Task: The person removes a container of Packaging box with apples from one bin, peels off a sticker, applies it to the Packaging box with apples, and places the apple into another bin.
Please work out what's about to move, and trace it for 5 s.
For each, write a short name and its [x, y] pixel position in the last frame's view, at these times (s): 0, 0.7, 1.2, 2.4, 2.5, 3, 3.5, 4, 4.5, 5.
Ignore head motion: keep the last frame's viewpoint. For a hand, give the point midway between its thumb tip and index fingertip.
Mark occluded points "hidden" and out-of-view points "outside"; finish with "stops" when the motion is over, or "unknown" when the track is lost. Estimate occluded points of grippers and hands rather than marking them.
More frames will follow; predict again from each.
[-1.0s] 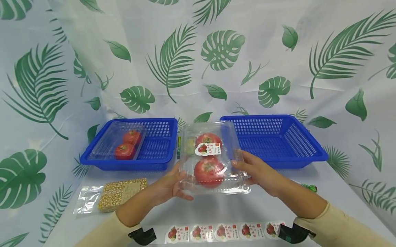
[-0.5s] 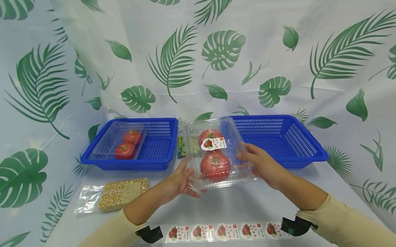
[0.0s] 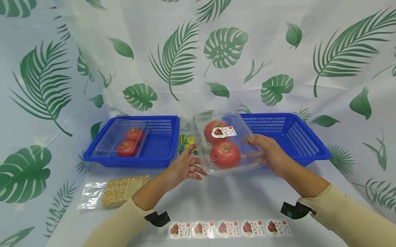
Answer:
clear plastic box of two apples: [225, 143] [242, 135] [256, 129] [280, 131] [281, 131] [287, 132] [287, 137] stops
left hand: [204, 147] [223, 146] [236, 148] [239, 150] stops
right hand: [252, 137] [270, 127] [284, 125] [310, 128] [310, 128] [314, 127] [315, 131] [319, 136] [320, 143] [314, 139]

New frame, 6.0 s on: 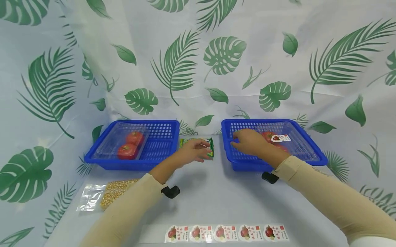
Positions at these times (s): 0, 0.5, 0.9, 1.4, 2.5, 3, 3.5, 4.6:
clear plastic box of two apples: [123, 143] [123, 143] [123, 143] [123, 143] [126, 143] [127, 142] [129, 142] [130, 136]
left hand: [217, 148] [181, 139] [158, 135] [130, 133] [119, 133] [123, 132] [126, 133] [125, 124]
right hand: [239, 141] [207, 149] [191, 147] [172, 143] [142, 143] [142, 148] [144, 145] [147, 135]

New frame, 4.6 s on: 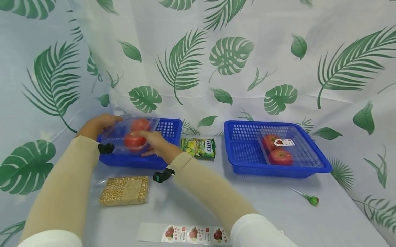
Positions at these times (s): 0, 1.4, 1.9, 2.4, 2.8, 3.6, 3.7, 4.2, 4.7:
clear plastic box of two apples: [132, 134] [138, 141] [140, 142] [145, 143] [153, 141] [171, 148] [173, 150] [181, 156] [189, 166]
left hand: [128, 122] [118, 123] [122, 125] [124, 129] [130, 133] [143, 153] [147, 155] [154, 160] [163, 169]
right hand: [149, 133] [164, 135] [169, 138] [174, 136] [185, 133] [200, 131] [202, 132] [208, 136] [217, 145]

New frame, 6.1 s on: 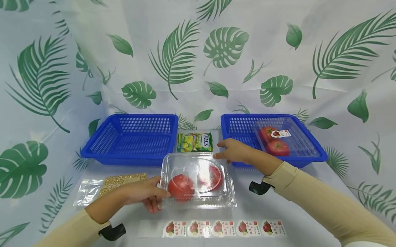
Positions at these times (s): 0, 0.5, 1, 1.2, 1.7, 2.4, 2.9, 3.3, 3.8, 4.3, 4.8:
left hand: [177, 189] [183, 190] [179, 192] [177, 192] [176, 192] [178, 191] [178, 190] [178, 189] [172, 191] [170, 216] [171, 221]
right hand: [222, 151] [226, 151] [222, 158] [222, 162] [222, 159] [224, 159] [223, 158] [224, 158] [224, 166] [215, 188] [203, 217]

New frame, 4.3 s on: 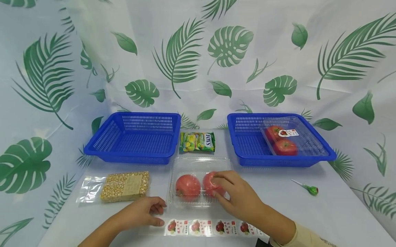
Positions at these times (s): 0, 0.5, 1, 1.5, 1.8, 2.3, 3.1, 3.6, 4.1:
apple label sticker: [177, 227] [177, 227] [177, 227] [177, 227] [186, 229] [195, 216] [199, 210] stops
left hand: [173, 215] [174, 220] [177, 221] [177, 233] [184, 233] [194, 220] [202, 212] stops
right hand: [218, 188] [206, 216] [201, 229] [198, 230] [198, 228] [205, 217] [201, 213] [203, 216] [207, 212]

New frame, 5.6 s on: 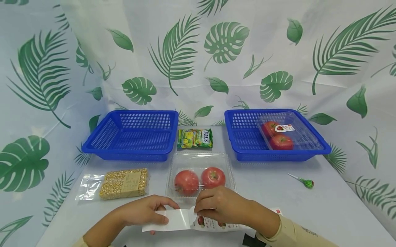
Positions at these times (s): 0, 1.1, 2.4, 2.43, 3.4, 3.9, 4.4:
apple label sticker: [193, 215] [191, 210] [200, 199] [200, 198] [202, 173] [201, 169] [200, 169]
left hand: [181, 216] [175, 218] [189, 200] [191, 199] [204, 170] [205, 163] [205, 163]
right hand: [203, 214] [206, 208] [208, 191] [208, 190] [208, 164] [207, 160] [206, 161]

